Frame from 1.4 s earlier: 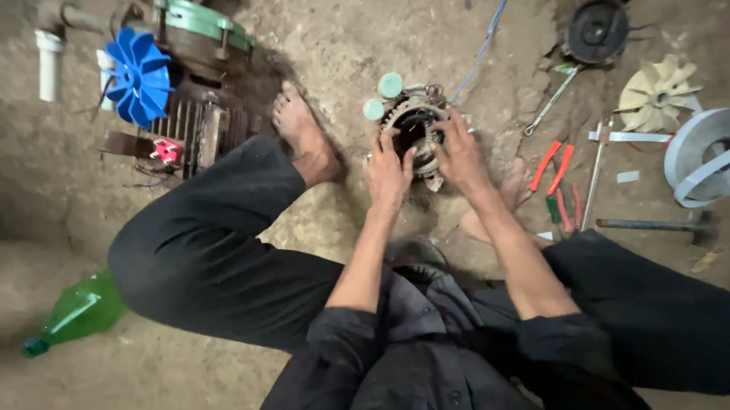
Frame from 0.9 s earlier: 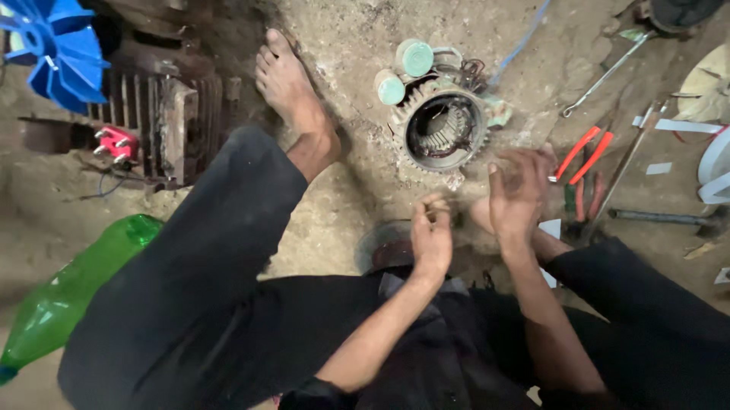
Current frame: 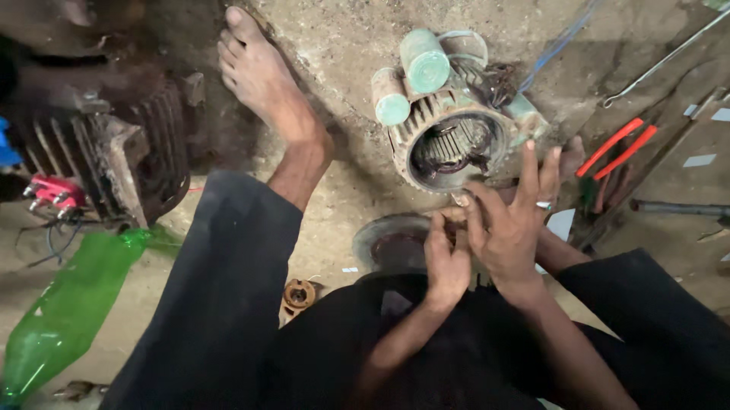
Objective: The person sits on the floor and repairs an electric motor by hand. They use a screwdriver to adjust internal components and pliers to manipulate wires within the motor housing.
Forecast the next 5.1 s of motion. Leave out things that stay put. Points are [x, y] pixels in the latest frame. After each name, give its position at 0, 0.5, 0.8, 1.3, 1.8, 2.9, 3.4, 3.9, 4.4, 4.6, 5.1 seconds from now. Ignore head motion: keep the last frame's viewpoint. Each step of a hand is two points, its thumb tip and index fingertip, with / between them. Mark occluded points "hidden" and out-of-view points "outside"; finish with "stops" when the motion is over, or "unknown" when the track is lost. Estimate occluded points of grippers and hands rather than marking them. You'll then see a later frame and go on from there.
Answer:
open motor housing with two green capacitors: [451, 134] [451, 134] [461, 130] [461, 131] [464, 135] [460, 130] [452, 126] [447, 120] [444, 124] [445, 129] [443, 136]
left hand: [463, 224]/[460, 216] [461, 219]/[460, 215] [464, 224]/[460, 212] [466, 221]/[460, 211] [466, 223]/[460, 210] [464, 216]/[455, 203] [464, 214]/[453, 198] [462, 213]/[449, 193] [462, 214]/[447, 193] [461, 213]/[444, 192] [460, 211]/[437, 190]
right hand: [463, 200]/[466, 180] [462, 180]/[557, 142] [484, 158]/[546, 121] [467, 152]/[537, 118] [493, 160]/[532, 126] [485, 150]/[534, 114] [481, 143]/[521, 108] [476, 139]/[517, 106] [499, 134]/[515, 99] [508, 139]/[518, 111] [563, 141]/[584, 141]

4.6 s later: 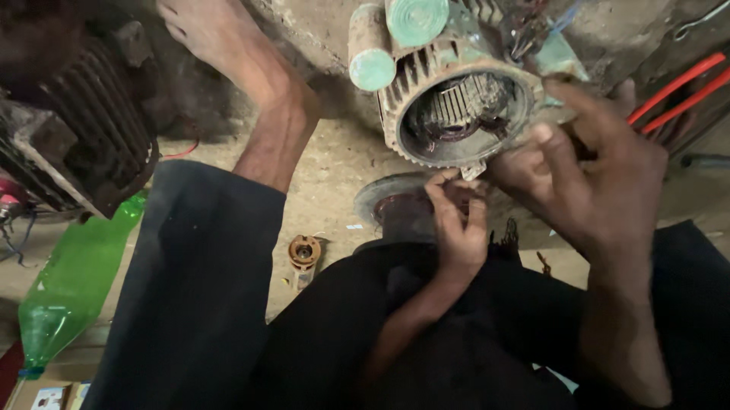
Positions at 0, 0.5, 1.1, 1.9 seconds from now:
open motor housing with two green capacitors: [459, 91] [456, 97] [473, 99] [487, 69]
left hand: [476, 196]/[457, 172] [475, 193]/[448, 167] [481, 191]/[450, 159] [494, 188]/[482, 170]
right hand: [542, 126]/[559, 86] [616, 121]/[647, 122] [593, 123]/[643, 82] [567, 91]/[587, 70]

